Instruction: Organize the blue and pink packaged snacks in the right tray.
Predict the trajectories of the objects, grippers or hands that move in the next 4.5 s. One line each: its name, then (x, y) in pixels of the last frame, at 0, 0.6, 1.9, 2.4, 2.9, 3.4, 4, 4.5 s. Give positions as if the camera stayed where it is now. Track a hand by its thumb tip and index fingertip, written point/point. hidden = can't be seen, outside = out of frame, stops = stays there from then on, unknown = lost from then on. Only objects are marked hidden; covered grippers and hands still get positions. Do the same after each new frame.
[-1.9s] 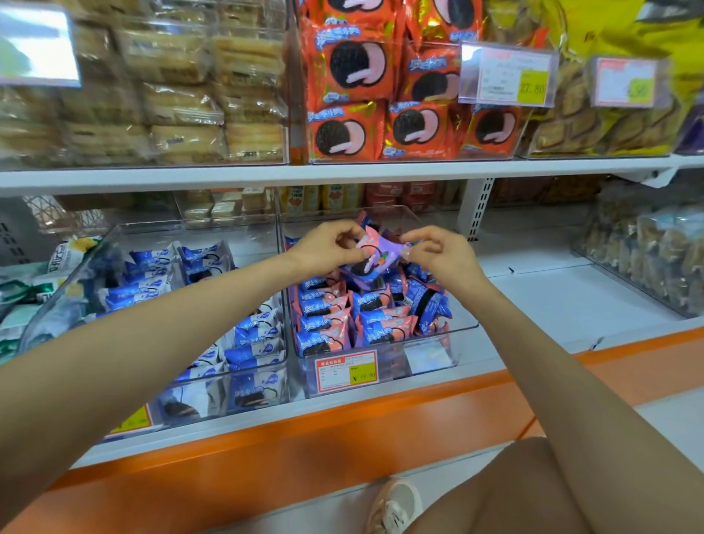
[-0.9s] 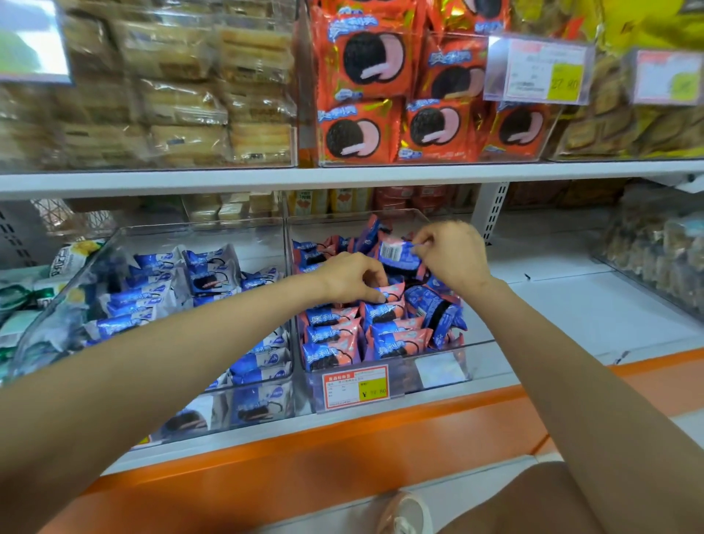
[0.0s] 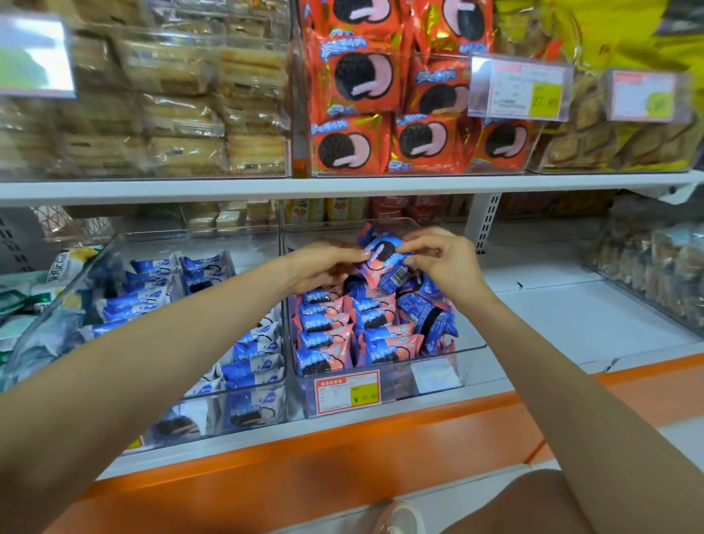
blue and pink cookie packet: (382, 260) (371, 250) (368, 300) (372, 292) stops
blue and pink cookie packet: hidden hidden (380, 264) (385, 266) (407, 257) (408, 250) stops
left hand: (369, 260)/(370, 261) (367, 258)/(351, 240) (349, 298)/(359, 291) (342, 276)/(351, 269) (364, 294)/(354, 282) (353, 253)/(352, 257) (366, 285)/(360, 275) (357, 287)/(362, 282)
right hand: (408, 261)/(400, 243) (396, 262)/(398, 245) (383, 285)/(368, 292) (394, 276)/(385, 253) (413, 273)/(407, 248) (410, 265)/(405, 244) (408, 265)/(403, 243) (405, 260)/(403, 244)

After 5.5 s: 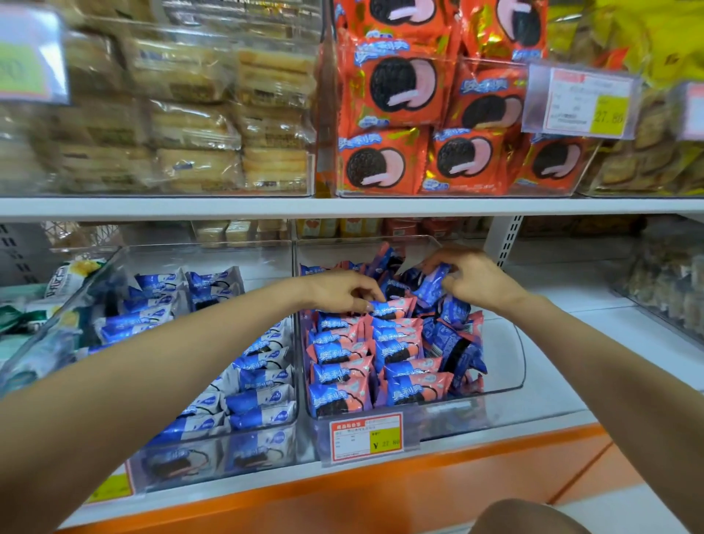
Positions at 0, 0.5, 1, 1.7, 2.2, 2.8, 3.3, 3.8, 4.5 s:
blue and pink cookie packet: (432, 286) (420, 252) (381, 284) (383, 295) (382, 295) stops
blue and pink cookie packet: (385, 262) (385, 262) (385, 262) (385, 262) (385, 262) (388, 259) (408, 239) (399, 263) (371, 278)
left hand: (374, 304)/(383, 298) (374, 297)/(384, 296) (368, 301)/(367, 283) (364, 296)/(373, 292) (364, 296)/(365, 279) (359, 297)/(370, 281) (360, 295)/(371, 280) (360, 297)/(371, 283) (354, 271)/(362, 268)
right hand: (448, 278)/(426, 273) (421, 268)/(416, 231) (402, 289)/(403, 277) (406, 290)/(394, 280) (400, 282)/(388, 275) (409, 252)/(394, 233) (408, 245)/(409, 219) (397, 271)/(383, 269) (383, 271)/(381, 273)

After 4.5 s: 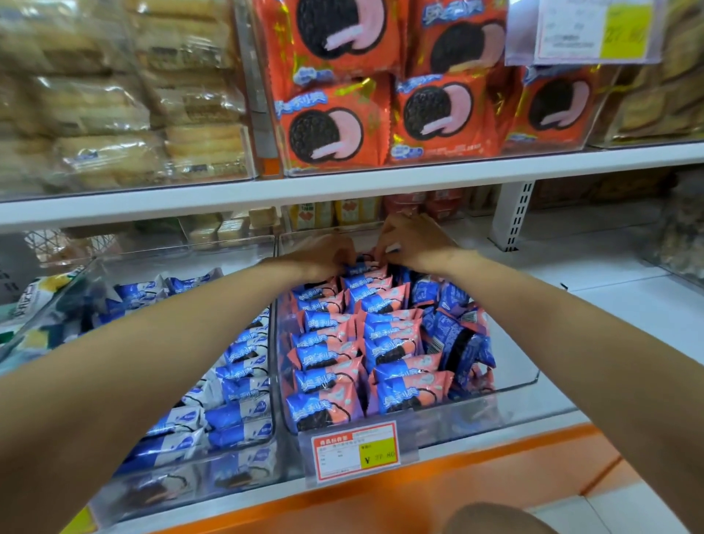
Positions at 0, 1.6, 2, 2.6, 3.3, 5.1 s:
blue and pink cookie packet: hidden hidden hidden (397, 246) (396, 247) (322, 301)

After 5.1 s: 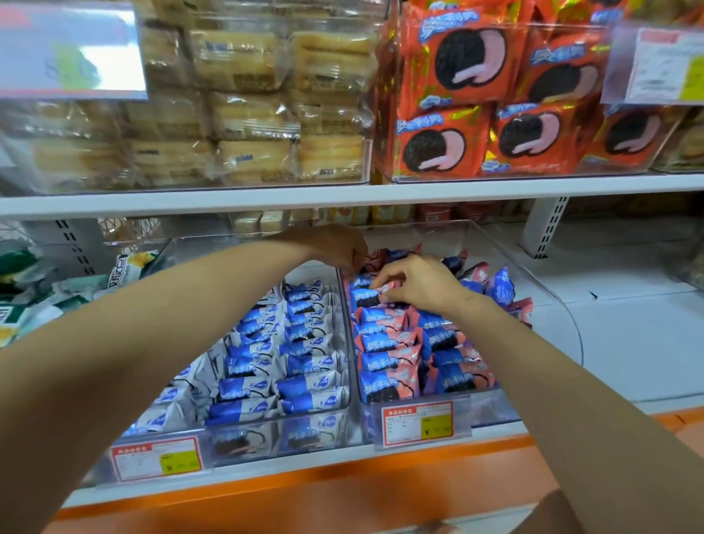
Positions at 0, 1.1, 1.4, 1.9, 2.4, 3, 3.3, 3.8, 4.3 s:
blue and pink cookie packet: (372, 293) (382, 305) (376, 307) (375, 310) (380, 322) (386, 323) (387, 324) (376, 314) hidden
left hand: (352, 277)/(353, 280) (369, 312)/(363, 307) (357, 309)/(352, 303) (365, 313)/(368, 303) (370, 329)/(374, 320) (369, 342)/(364, 331) (384, 330)/(375, 322) (439, 279)/(435, 261) (463, 270)/(444, 262)
right hand: (378, 298)/(372, 285) (393, 294)/(385, 290) (394, 293)/(385, 290) (396, 300)/(393, 301) (392, 315)/(391, 309) (400, 313)/(404, 317) (413, 307)/(406, 298) (534, 270)/(519, 267) (509, 264)/(491, 264)

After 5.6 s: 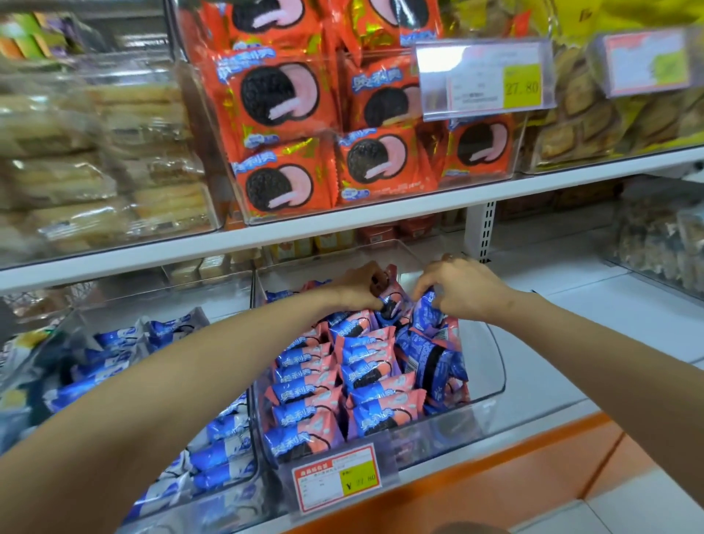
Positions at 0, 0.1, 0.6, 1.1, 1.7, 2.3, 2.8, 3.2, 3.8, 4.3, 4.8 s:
blue and pink cookie packet: (391, 295) (389, 294) (386, 281) (384, 281) hidden hidden hidden hidden hidden hidden hidden
blue and pink cookie packet: (427, 312) (425, 311) (424, 311) (408, 292) (402, 274) (392, 285) (394, 292) (384, 281) hidden hidden hidden
blue and pink cookie packet: hidden hidden hidden (442, 330) (442, 330) (442, 330) (442, 330) (430, 313) (410, 284) (401, 285) (408, 286)
left hand: (381, 307)/(380, 284) (378, 304)/(381, 279) (382, 296)/(383, 281) (381, 274)/(379, 272) (392, 248)/(396, 270) (392, 289)/(387, 275) (399, 295)/(388, 274) (381, 286)/(378, 268) (396, 268)/(402, 295) (390, 289)/(392, 280) (402, 291)/(404, 273)
right hand: (440, 295)/(408, 297) (441, 295)/(407, 297) (443, 292)/(403, 296) (419, 278)/(410, 270) (423, 264)/(420, 254) (444, 282)/(428, 277) (433, 300)/(415, 292) (411, 349)/(435, 339) (423, 280)/(434, 284) (426, 286)/(423, 265) (439, 293)/(426, 266)

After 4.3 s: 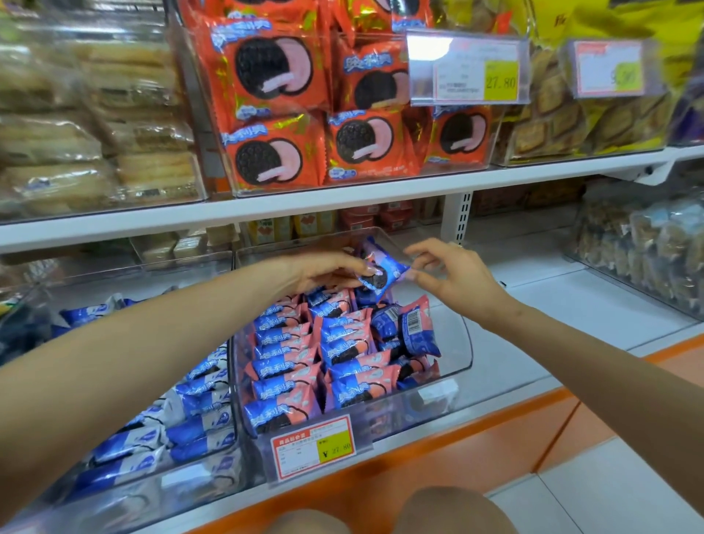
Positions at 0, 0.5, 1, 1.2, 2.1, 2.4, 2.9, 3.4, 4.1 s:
blue and pink cookie packet: (381, 270) (386, 272) (380, 285) (382, 286) (380, 289) hidden hidden hidden hidden
blue and pink cookie packet: (417, 328) (417, 328) (417, 328) (417, 328) (440, 319) (447, 325) (463, 345) (459, 343) (434, 337)
blue and pink cookie packet: (386, 323) (386, 323) (386, 323) (386, 323) (386, 323) (399, 323) (390, 305) (385, 299) (383, 308)
left hand: (370, 273)/(372, 264) (381, 276)/(383, 259) (380, 292)/(379, 274) (386, 298)/(379, 268) (386, 292)/(377, 277) (395, 342)/(378, 307) (384, 302)/(380, 297) (380, 310)/(358, 289) (388, 284)/(375, 284)
right hand: (404, 271)/(402, 250) (416, 278)/(405, 252) (417, 280)/(401, 261) (415, 294)/(397, 273) (443, 283)/(434, 281) (461, 290)/(450, 288) (465, 306)/(462, 311) (464, 304)/(456, 311) (445, 294)/(445, 304)

